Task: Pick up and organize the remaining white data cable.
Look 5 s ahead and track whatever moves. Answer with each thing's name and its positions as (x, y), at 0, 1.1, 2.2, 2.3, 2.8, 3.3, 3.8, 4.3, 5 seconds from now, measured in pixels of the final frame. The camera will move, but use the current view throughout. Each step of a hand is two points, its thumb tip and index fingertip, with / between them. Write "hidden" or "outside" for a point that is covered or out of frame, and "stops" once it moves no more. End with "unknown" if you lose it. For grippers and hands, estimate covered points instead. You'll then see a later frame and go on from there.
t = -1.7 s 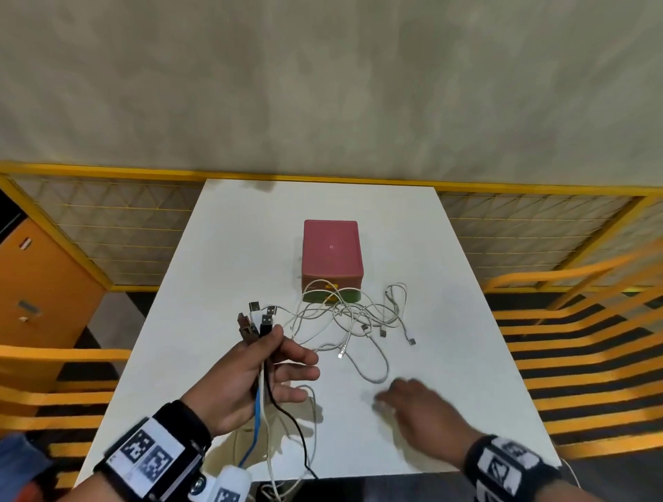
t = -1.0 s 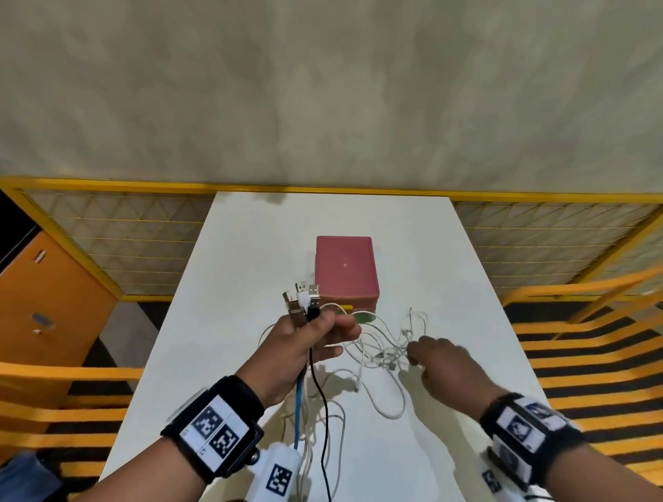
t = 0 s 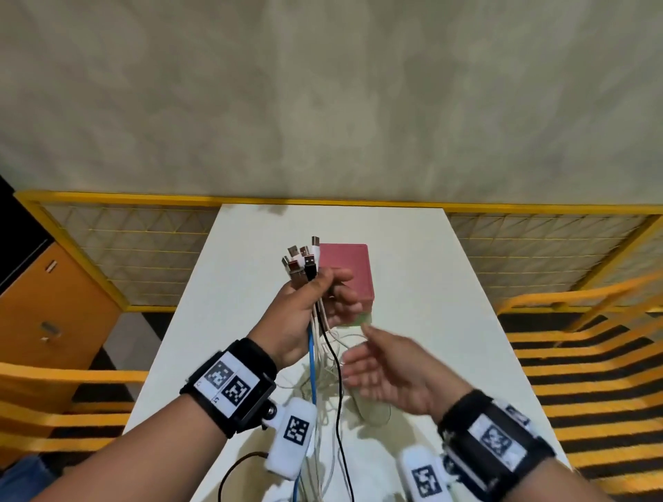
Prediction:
bundle of blue, black and white data cables: (314, 323) (324, 330) (329, 394) (316, 417) (261, 381) (276, 365) (281, 356) (313, 342) (331, 347)
white data cable: (331, 357) (347, 348) (379, 358) (394, 354) (336, 481) (359, 417) hidden hidden hidden
white data cable: hidden hidden hidden hidden (404, 362) (404, 362) (378, 353) (393, 332) (355, 386)
left hand: (330, 272)/(353, 281) (349, 325)/(353, 328) (365, 404)/(348, 395) (352, 437)/(336, 426) (291, 361)/(301, 369) (294, 319)/(314, 348) (295, 314)/(316, 337) (326, 298)/(355, 317) (346, 295)/(367, 301)
right hand: (358, 323)/(345, 356) (350, 318)/(325, 320) (378, 306)/(371, 309) (400, 296)/(396, 298) outside (427, 455)/(425, 464) (405, 392)/(398, 384) (402, 306)/(404, 299) (340, 322)/(344, 306)

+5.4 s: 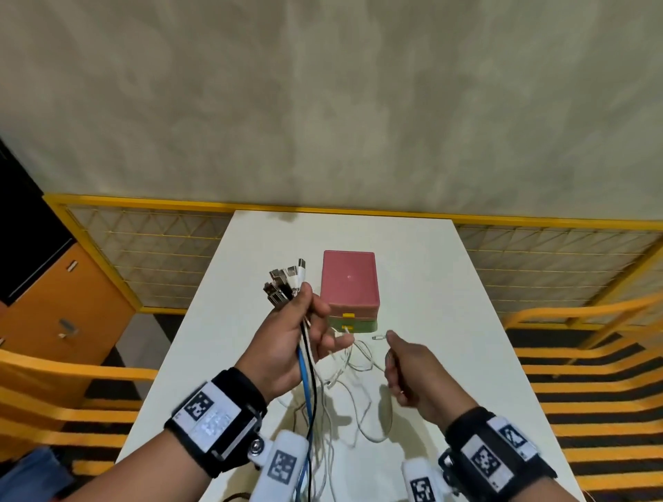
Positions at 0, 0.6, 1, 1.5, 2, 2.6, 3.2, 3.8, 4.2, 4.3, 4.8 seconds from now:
bundle of blue, black and white data cables: (302, 340) (297, 360) (286, 415) (280, 365) (307, 451) (328, 342) (275, 385) (333, 359) (280, 459) (268, 441) (315, 355)
white data cable: (329, 388) (316, 413) (346, 362) (347, 378) (374, 364) (346, 365) (339, 351) (353, 345) (333, 355) (317, 349) (325, 360)
left hand: (307, 286)/(328, 314) (307, 314)/(323, 341) (317, 385)/(307, 425) (316, 338)/(323, 358) (324, 478)/(306, 482) (357, 346)/(352, 342) (313, 374)/(301, 376) (347, 371)/(345, 374) (287, 487)/(275, 469) (292, 466)/(271, 448) (338, 364)/(332, 362)
right hand: (386, 334)/(390, 365) (326, 367)/(336, 401) (354, 321)/(352, 327) (359, 321)/(344, 326) (383, 300)/(379, 302) (345, 323)/(327, 321) (360, 309)/(345, 312) (351, 317)/(333, 322) (379, 295)/(366, 295) (373, 305)/(356, 304) (336, 332)/(317, 338)

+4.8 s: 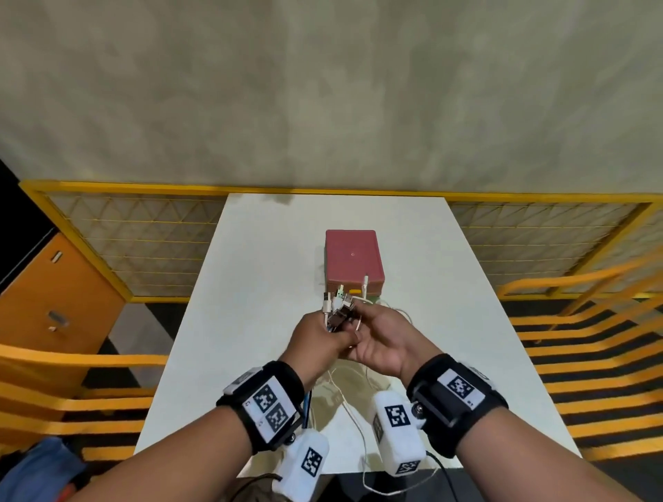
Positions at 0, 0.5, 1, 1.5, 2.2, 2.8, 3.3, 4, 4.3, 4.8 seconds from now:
bundle of blue, black and white data cables: (335, 327) (330, 346) (290, 335) (296, 335) (315, 330) (342, 315) (323, 312) (271, 382) (248, 391) (333, 315)
white data cable: (359, 325) (360, 337) (366, 410) (374, 400) hidden hidden hidden hidden hidden hidden
white data cable: (373, 347) (373, 347) (373, 347) (373, 347) (379, 343) (360, 314) (359, 324) (333, 344) (357, 334) (374, 308)
left hand: (357, 334)/(352, 332) (355, 363)/(350, 356) (312, 314)/(318, 323) (316, 300)/(330, 327) (331, 295)/(348, 299) (358, 269)/(377, 281) (336, 270)/(355, 279) (297, 343)/(285, 373) (280, 363)/(273, 391) (352, 328)/(351, 318)
right hand: (352, 305)/(334, 311) (355, 314)/(348, 316) unknown

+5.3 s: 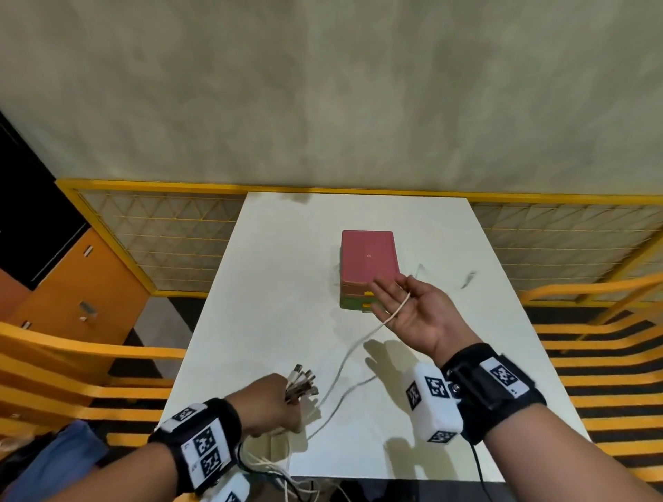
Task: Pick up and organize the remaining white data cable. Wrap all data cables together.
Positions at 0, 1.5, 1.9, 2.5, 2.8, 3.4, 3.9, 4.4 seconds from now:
bundle of blue, black and white data cables: (290, 402) (305, 341) (332, 313) (359, 307) (356, 299) (328, 325) (358, 265) (350, 251)
white data cable: (375, 329) (377, 419) (390, 413) hidden hidden hidden hidden hidden
left hand: (305, 427)/(292, 417) (336, 318)/(340, 330) (364, 278)/(382, 300) (400, 292)/(416, 292) (377, 244)/(417, 270) (366, 265)/(412, 337) (361, 231)/(392, 257) (361, 216)/(377, 189)

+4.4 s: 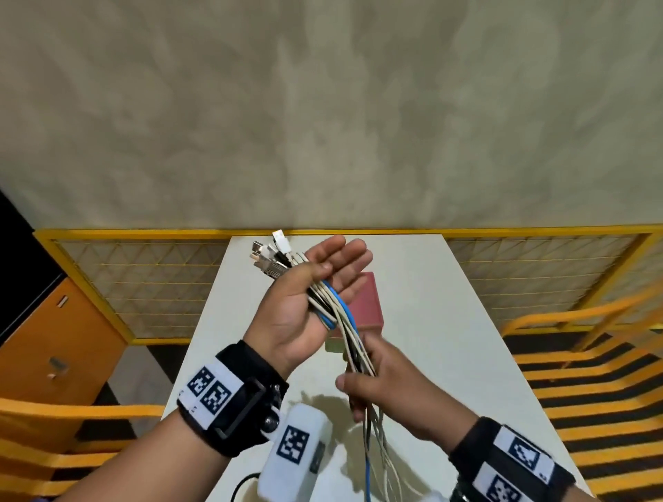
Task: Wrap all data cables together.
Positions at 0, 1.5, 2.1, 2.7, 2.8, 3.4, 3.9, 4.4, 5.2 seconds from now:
bundle of blue, black and white data cables: (327, 304) (323, 316) (338, 377) (337, 316) (337, 316) (319, 324) (360, 412) (342, 349) (312, 303)
left hand: (336, 271)/(349, 246) (335, 286)/(345, 275) (353, 343)/(368, 392) (349, 286)/(359, 303) (352, 280)/(356, 291) (331, 272)/(341, 283) (369, 470)/(372, 458) (380, 406)/(376, 375) (335, 300)/(359, 284)
right hand: (336, 380)/(345, 359) (340, 366)/(362, 336) (371, 372)/(372, 364) (347, 339)/(338, 316) (342, 354)/(337, 309) (339, 406)/(342, 406) (376, 385)/(362, 387) (376, 363)/(341, 303) (361, 372)/(327, 308)

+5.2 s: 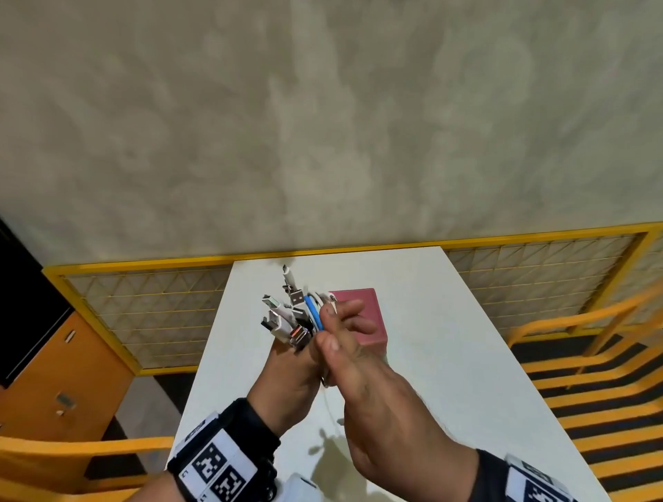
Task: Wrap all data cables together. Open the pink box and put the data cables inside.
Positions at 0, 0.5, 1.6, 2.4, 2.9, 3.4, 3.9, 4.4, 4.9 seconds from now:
bundle of blue, black and white data cables: (311, 325) (286, 320) (345, 411) (348, 421) (364, 419) (346, 397) (327, 393) (325, 388) (349, 385)
pink box drawer with yellow handle: (359, 349) (359, 349) (359, 349) (359, 349) (359, 349) (359, 349) (356, 347) (362, 362) (364, 356)
left hand: (332, 321)/(356, 304) (290, 290)/(303, 291) (352, 388)/(377, 393) (357, 412)/(366, 402) (373, 399)/(377, 388) (349, 378)/(357, 377) (334, 370)/(338, 374) (326, 370)/(337, 368) (351, 364)/(358, 365)
right hand: (361, 390)/(324, 330) (350, 403)/(326, 384) (353, 343)/(328, 356) (340, 389)/(334, 376) (350, 367)/(344, 363) (351, 335)/(335, 359) (358, 355)/(357, 361) (366, 391)/(361, 398) (362, 400)/(353, 410)

